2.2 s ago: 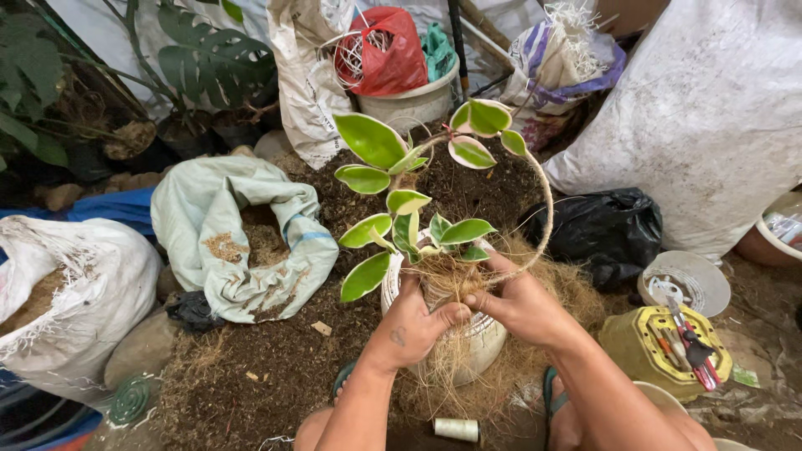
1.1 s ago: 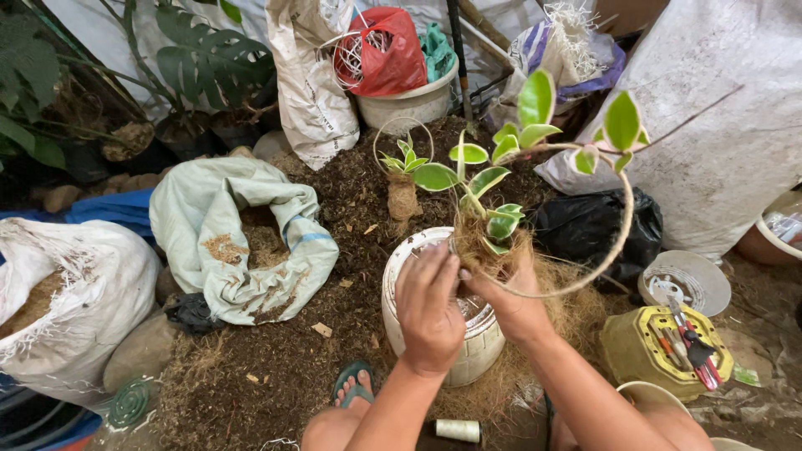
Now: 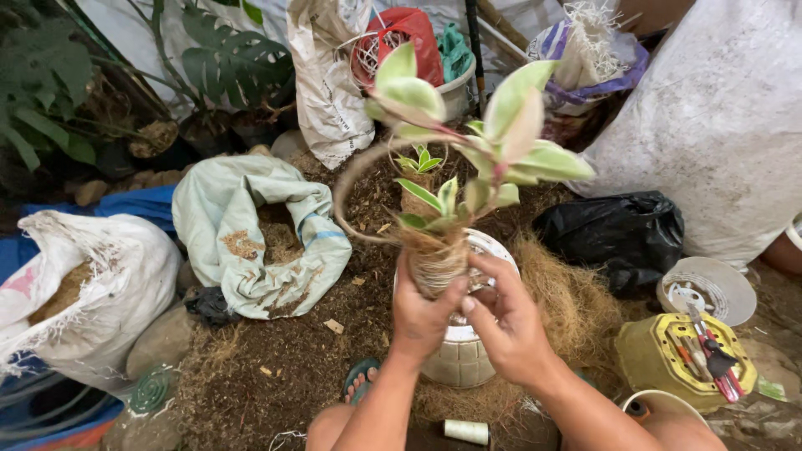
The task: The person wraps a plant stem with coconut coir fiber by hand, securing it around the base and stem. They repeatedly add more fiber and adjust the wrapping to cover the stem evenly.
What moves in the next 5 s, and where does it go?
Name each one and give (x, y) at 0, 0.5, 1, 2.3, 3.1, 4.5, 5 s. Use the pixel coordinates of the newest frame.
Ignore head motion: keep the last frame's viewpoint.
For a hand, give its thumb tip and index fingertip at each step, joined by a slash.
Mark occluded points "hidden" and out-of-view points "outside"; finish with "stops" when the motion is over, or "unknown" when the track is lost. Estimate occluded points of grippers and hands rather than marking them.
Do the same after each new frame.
variegated hoya plant with hoop and coir-wrapped base: (439, 225) (464, 238) (468, 237) (482, 248) (409, 231) (456, 225) (480, 227)
left hand: (468, 283)/(438, 238) (467, 303)/(465, 250) (469, 300)/(457, 245) (488, 309)/(476, 262) (396, 299)/(422, 249) (467, 288)/(465, 250) (497, 298)/(484, 233)
right hand: (471, 303)/(469, 260) (509, 256)/(496, 259) (502, 260)/(495, 256) (513, 252)/(508, 262) (499, 253)/(486, 250) unknown

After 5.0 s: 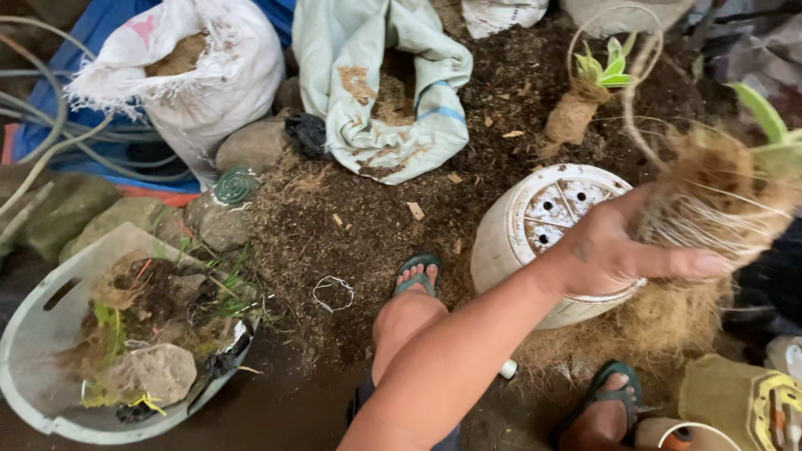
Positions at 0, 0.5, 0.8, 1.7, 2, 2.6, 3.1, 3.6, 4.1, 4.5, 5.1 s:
variegated hoya plant with hoop and coir-wrapped base: (727, 169) (721, 143) (680, 127) (643, 130) (641, 129) (602, 131) (583, 129) (590, 145) (601, 147) (615, 141) (631, 140)
large clump of loose coconut coir: (664, 319) (664, 319) (664, 319) (652, 291) (669, 269) (627, 290) (627, 290) (639, 274) (633, 283) (642, 280) (641, 285)
left hand: (704, 270)/(707, 180) (693, 253)/(687, 170) (647, 227)/(655, 176) (626, 221)/(615, 154) (620, 218)/(609, 158) (614, 210)/(573, 144) (599, 217)/(561, 161) (593, 219)/(563, 159) (599, 220)/(567, 168) (604, 217)/(582, 166) (615, 218)/(601, 168)

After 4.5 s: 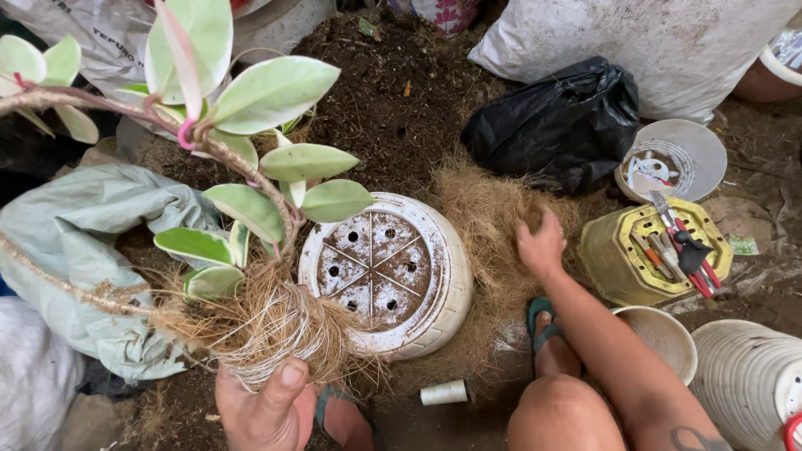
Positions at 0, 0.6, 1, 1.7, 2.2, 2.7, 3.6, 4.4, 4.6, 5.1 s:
variegated hoya plant with hoop and coir-wrapped base: (257, 269) (250, 276) (222, 290) (199, 294) (214, 294) (230, 296) (238, 279) (243, 282) (237, 284) (246, 281)
large clump of loose coconut coir: (495, 219) (498, 223) (525, 217) (502, 221) (508, 228) (509, 218) (518, 214) (505, 228) (506, 229) (521, 220)
left hand: (294, 361)/(265, 300) (290, 369)/(265, 305) (279, 383)/(255, 316) (257, 389)/(233, 321) (267, 377)/(242, 313) (285, 380)/(262, 321) (285, 368)/(252, 306) (291, 365)/(267, 313) (291, 366)/(272, 317) (294, 363)/(274, 310)
right hand: (519, 225)/(541, 207) (540, 210)/(542, 208) (575, 185)/(574, 180) (506, 221)/(512, 201) (555, 213)/(555, 204) (474, 248)/(488, 212) (553, 205)/(549, 205) (484, 255)/(494, 232) (490, 247)/(496, 229) (534, 198)/(537, 189)

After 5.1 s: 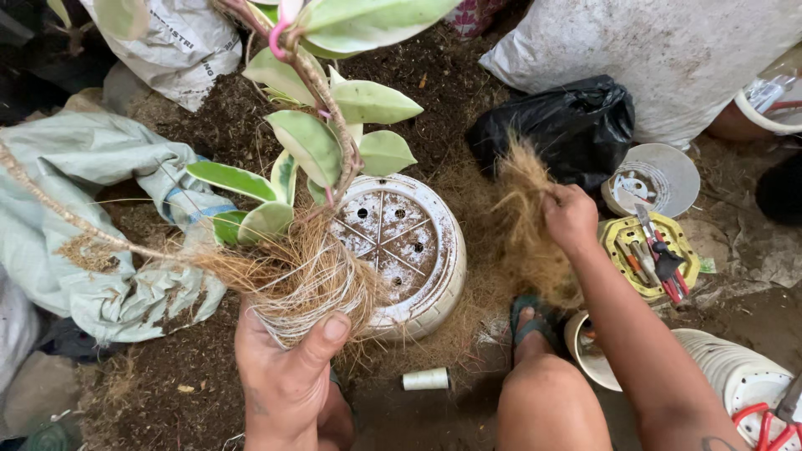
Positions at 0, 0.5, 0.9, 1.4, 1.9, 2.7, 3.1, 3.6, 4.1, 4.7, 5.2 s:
variegated hoya plant with hoop and coir-wrapped base: (298, 225) (285, 216) (258, 236) (247, 250) (282, 239) (388, 184) (394, 201) (401, 204) stops
large clump of loose coconut coir: (524, 219) (516, 212) (523, 201) (548, 199) (508, 238) (518, 232) (523, 233) (550, 232) (556, 218) (532, 234) (523, 219)
left hand: (337, 316)/(313, 264) (342, 310)/(308, 244) (331, 322)/(294, 251) (320, 327)/(293, 258) (340, 317)/(304, 250) (354, 222)/(357, 189) (384, 254)/(369, 212) (435, 272)/(421, 224) (515, 253)/(515, 244) (506, 259)/(500, 235) (547, 257)/(540, 240)
right hand: (542, 198)/(546, 190) (542, 184)/(545, 182) (566, 169)/(564, 165) (609, 154)/(600, 154) (529, 203)/(541, 209) (526, 233)/(526, 236) (547, 224)/(546, 220) (582, 224)/(580, 208) (581, 214)/(582, 205) (565, 233)/(560, 218) (557, 234)/(550, 235)

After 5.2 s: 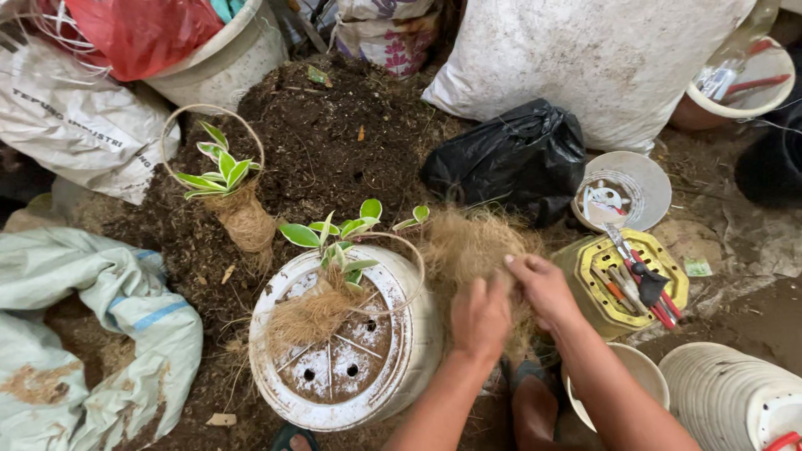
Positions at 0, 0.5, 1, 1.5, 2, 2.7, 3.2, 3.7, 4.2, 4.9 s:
large clump of loose coconut coir: (479, 253) (496, 264) (474, 264) (454, 263) (476, 295) (486, 303) (498, 299) (500, 377) (500, 377) (495, 298)
small tuft of coconut coir: hidden hidden (569, 215) (496, 233) hidden hidden (625, 161) (529, 211) (509, 235) hidden
left hand: (506, 291)/(498, 273) (502, 269)/(457, 272) (471, 265)/(427, 272) (509, 255)/(480, 252) (502, 285)/(471, 273) (455, 281)/(455, 301) (466, 285)/(453, 288) (477, 257)/(450, 233) (456, 321)/(436, 298) (481, 322)/(448, 300)
right hand: (518, 260)/(512, 261) (534, 260)/(523, 255) (608, 216)/(612, 221) (524, 281)/(527, 263) (520, 275)/(512, 271) (534, 230)/(531, 237) (671, 158)/(658, 158) (576, 188)/(569, 185) (543, 215)/(564, 204) (547, 243)/(548, 249)

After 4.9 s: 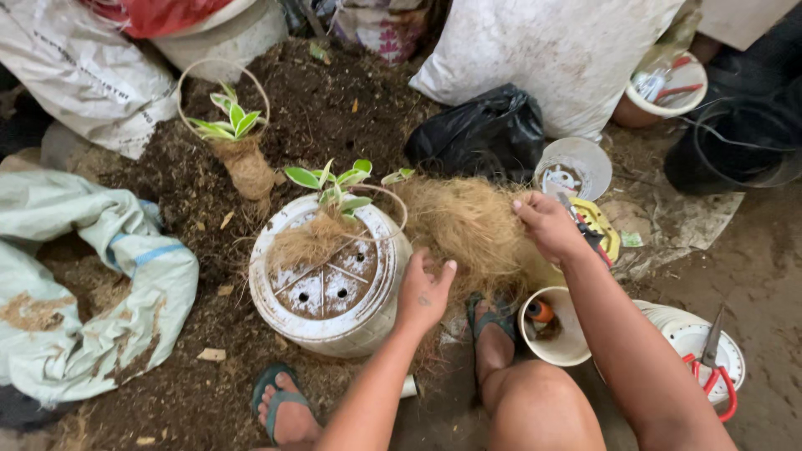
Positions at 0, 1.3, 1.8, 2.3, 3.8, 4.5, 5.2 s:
large clump of loose coconut coir: (466, 223) (428, 278) stops
small tuft of coconut coir: hidden (351, 297) (333, 346) (311, 333) (329, 327) (324, 321) (379, 288)
left hand: (454, 262)/(427, 248) (369, 303)/(356, 279) (277, 293)/(292, 308) (243, 282)/(266, 301) (244, 279)/(272, 296) (231, 272)/(260, 275) (344, 313)/(352, 288)
right hand: (513, 204)/(513, 211) (392, 327)/(387, 323) (339, 347)/(369, 361) (333, 356)/(339, 287) (352, 336)/(359, 331) (337, 334)/(355, 322) (398, 302)/(377, 275)

